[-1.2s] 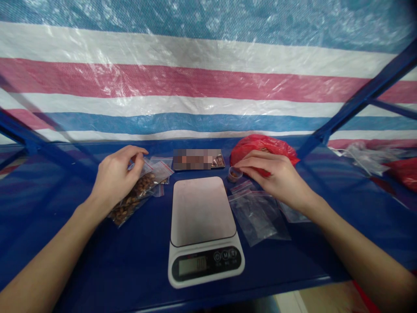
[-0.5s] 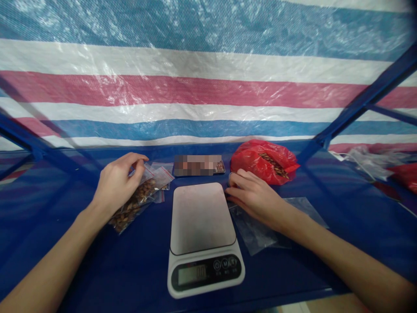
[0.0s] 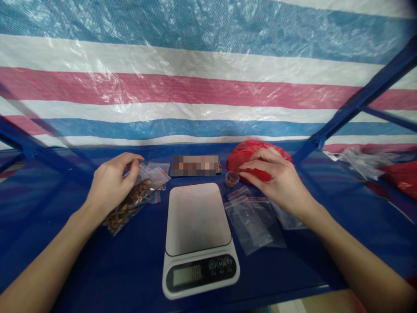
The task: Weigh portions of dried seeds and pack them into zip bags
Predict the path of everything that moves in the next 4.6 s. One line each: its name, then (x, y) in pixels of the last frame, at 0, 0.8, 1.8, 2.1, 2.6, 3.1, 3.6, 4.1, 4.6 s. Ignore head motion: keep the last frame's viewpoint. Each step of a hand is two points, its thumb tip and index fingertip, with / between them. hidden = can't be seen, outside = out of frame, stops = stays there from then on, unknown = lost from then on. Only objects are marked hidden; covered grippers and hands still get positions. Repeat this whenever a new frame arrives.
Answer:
pinch of dried brown seeds: hidden hidden (268, 152) (232, 175) (228, 179) (227, 178) (232, 180) stops
right hand: (240, 172)/(237, 172) (272, 166)/(260, 163) (269, 153)/(263, 154) (237, 174)/(231, 177) (233, 177)/(226, 182) (232, 175)/(226, 179) (265, 165)/(253, 162) (262, 168)/(244, 161) (251, 170)/(235, 163)

